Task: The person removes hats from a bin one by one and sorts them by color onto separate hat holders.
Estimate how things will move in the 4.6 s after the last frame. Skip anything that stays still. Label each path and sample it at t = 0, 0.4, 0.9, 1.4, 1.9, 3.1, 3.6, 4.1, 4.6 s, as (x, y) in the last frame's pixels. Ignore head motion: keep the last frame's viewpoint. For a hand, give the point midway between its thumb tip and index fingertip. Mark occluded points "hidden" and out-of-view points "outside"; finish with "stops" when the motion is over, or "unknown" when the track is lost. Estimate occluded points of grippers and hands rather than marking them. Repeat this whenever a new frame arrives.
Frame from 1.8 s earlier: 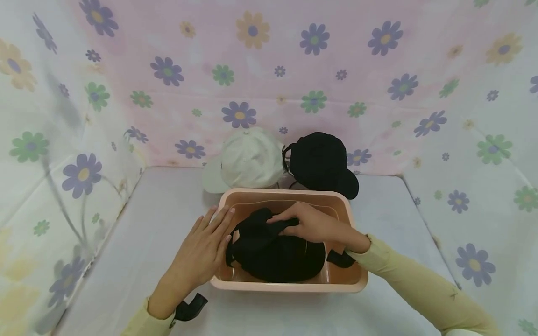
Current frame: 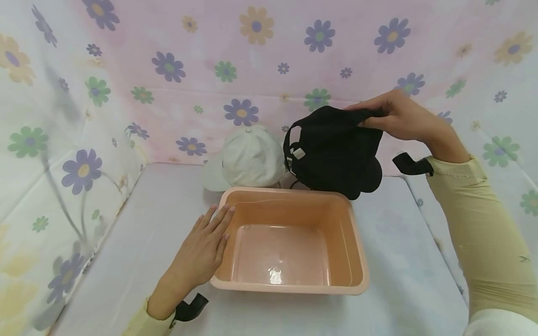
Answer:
black baseball cap: (334, 149) (328, 152) (324, 158) (321, 159) (320, 159) (321, 158) (323, 158) stops
right hand: (346, 116) (338, 121) (324, 135) (318, 140) (316, 141) (348, 145) (355, 166) (351, 176) (353, 174)

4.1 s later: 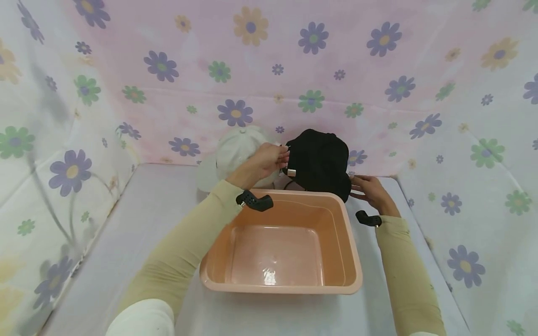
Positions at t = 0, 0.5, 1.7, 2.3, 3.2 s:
black baseball cap: (319, 159) (320, 158) (320, 149) (321, 145) (318, 157)
left hand: (284, 150) (285, 148) (285, 139) (286, 130) (294, 149)
right hand: (345, 177) (346, 175) (354, 161) (352, 161) (346, 170)

